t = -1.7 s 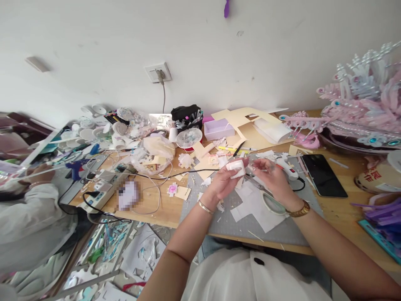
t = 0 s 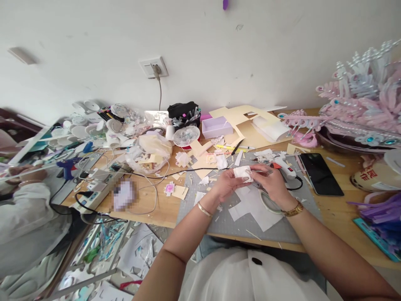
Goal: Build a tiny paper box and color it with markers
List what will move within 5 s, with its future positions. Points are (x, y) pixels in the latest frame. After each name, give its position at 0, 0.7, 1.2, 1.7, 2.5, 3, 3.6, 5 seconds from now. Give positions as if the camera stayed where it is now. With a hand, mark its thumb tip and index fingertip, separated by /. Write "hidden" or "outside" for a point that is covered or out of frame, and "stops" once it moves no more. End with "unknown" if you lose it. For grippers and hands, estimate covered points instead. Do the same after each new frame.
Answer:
small white folded paper box piece: (243, 174) (242, 172) (239, 169) (234, 167) stops
white hot glue gun with red trigger: (285, 167) (285, 167) (282, 165) (280, 163) (271, 160) (260, 160) (260, 160) (267, 156)
left hand: (251, 179)/(250, 172) (246, 174)/(247, 170) (249, 176)/(246, 168) (242, 169)/(239, 166) (241, 166)/(236, 160) (243, 168)/(241, 165) (243, 168)/(242, 166) (239, 168)/(238, 162)
right hand: (250, 172)/(248, 170) (248, 173)/(247, 170) (262, 165)/(261, 156) (269, 169)/(281, 162) (260, 170)/(271, 166) (259, 169)/(264, 167) (260, 170)/(263, 166) (262, 167)/(268, 165)

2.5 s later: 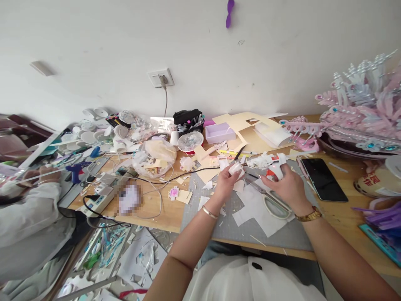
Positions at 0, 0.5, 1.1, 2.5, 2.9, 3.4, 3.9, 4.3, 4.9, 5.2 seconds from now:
white hot glue gun with red trigger: (273, 166) (262, 165) (262, 165) (269, 162) (267, 162) (266, 162) (264, 164) stops
left hand: (244, 171)/(239, 165) (246, 173)/(244, 171) (246, 173)/(245, 171) (242, 173)/(241, 168) (241, 171)/(240, 167) (239, 171)/(239, 166) (232, 168)/(233, 163) stops
right hand: (262, 175)/(274, 171) (261, 175)/(267, 172) (262, 175)/(265, 171) (265, 172)/(270, 170) (264, 172)/(268, 169) (265, 173)/(267, 169) stops

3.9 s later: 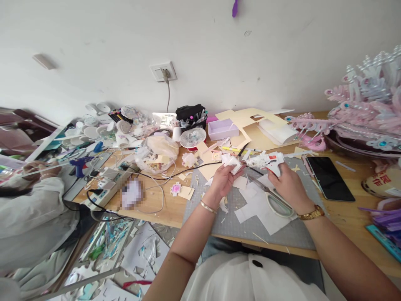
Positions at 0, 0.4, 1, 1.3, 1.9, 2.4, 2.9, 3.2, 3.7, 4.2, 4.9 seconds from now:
small white folded paper box piece: (234, 165) (234, 165) (234, 165) (234, 165) (235, 166) (238, 168) (236, 166) (235, 165) (230, 163) (212, 157) (215, 158)
white hot glue gun with red trigger: (268, 161) (263, 163) (263, 163) (265, 162) (267, 162) (262, 164) (262, 163) (261, 163) (262, 163) (285, 160) (288, 167)
left hand: (235, 165)/(236, 160) (235, 165)/(236, 161) (236, 166)/(236, 162) (235, 166)/(237, 161) (234, 165)/(237, 161) (232, 162)/(242, 160) (231, 162)/(239, 160) (229, 161)/(237, 159) (225, 159)/(234, 156) (202, 155)/(213, 149) (207, 155)/(219, 153)
right hand: (269, 171)/(271, 169) (263, 175)/(267, 170) (265, 174)/(267, 169) (266, 172)/(268, 168) (265, 173)/(269, 168) (263, 174)/(266, 169) (264, 173)/(265, 168) (264, 173)/(265, 169) (265, 173)/(266, 170) (276, 166)/(287, 162) (243, 185)/(241, 181)

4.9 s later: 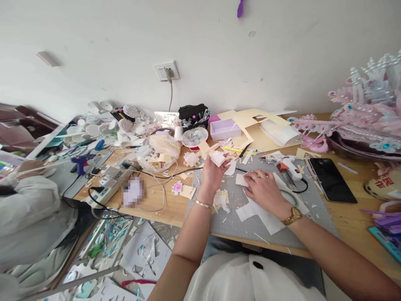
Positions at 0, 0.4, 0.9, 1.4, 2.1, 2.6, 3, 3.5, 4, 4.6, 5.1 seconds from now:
small white folded paper box piece: (217, 158) (230, 163) (246, 174) (245, 174) (244, 172) (249, 173) (254, 172) stops
small flat square card: (241, 180) (262, 163) (255, 167) (250, 168) hidden hidden hidden hidden hidden hidden hidden
left hand: (209, 155)/(221, 152) (226, 158)/(235, 158) (243, 166)/(248, 166) (243, 166)/(249, 165) (246, 167)/(247, 163) (253, 174)/(251, 164) (256, 176)/(256, 171) (258, 176)/(258, 172) (255, 173)/(255, 171) (257, 176)/(253, 171) (255, 173)/(250, 171)
right hand: (244, 186)/(243, 181) (267, 166)/(263, 169) (260, 174)/(254, 173) (254, 178)/(248, 176) (249, 183)/(244, 177) (255, 179)/(255, 173) (257, 178)/(255, 173) (257, 178)/(257, 177) (256, 177)/(254, 174) (260, 172)/(259, 174) (260, 171)/(257, 172)

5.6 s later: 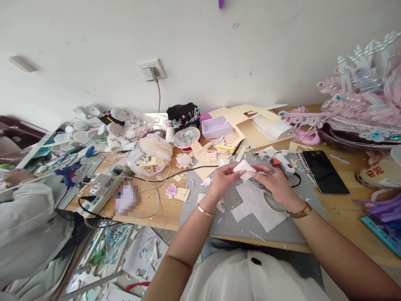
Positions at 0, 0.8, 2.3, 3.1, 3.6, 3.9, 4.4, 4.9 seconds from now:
small white folded paper box piece: (244, 170) (247, 176) (251, 172) (246, 167) (248, 172) (247, 174) (249, 178) (249, 178)
left hand: (246, 173)/(242, 167) (255, 181)/(250, 178) (249, 174)/(247, 170) (248, 175)/(244, 168) (250, 178)/(245, 173) (247, 175)/(244, 175) (249, 178)/(246, 180) (245, 171)/(243, 176)

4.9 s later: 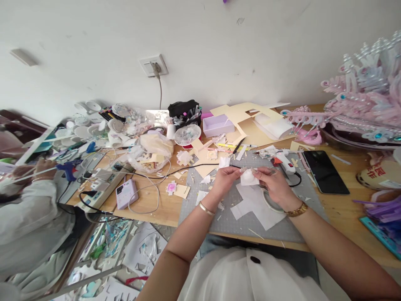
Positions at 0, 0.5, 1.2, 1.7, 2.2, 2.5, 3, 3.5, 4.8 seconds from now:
small white folded paper box piece: (249, 176) (250, 173) (248, 169) (248, 169) (249, 165) (248, 164) (251, 167) (246, 175) (204, 158)
left hand: (246, 170)/(243, 174) (250, 174)/(247, 178) (250, 174)/(245, 178) (246, 172)/(242, 170) (247, 172)/(244, 173) (247, 170)/(244, 175) (250, 172)/(246, 177) (247, 169)/(242, 175) (208, 162)/(202, 155)
right hand: (249, 173)/(252, 173) (252, 168)/(250, 169) (251, 171)/(251, 170) (252, 173)/(251, 167) (252, 171)/(253, 174) (251, 170)/(250, 170) (253, 168)/(254, 172) (254, 164)/(251, 175) (304, 154)/(295, 159)

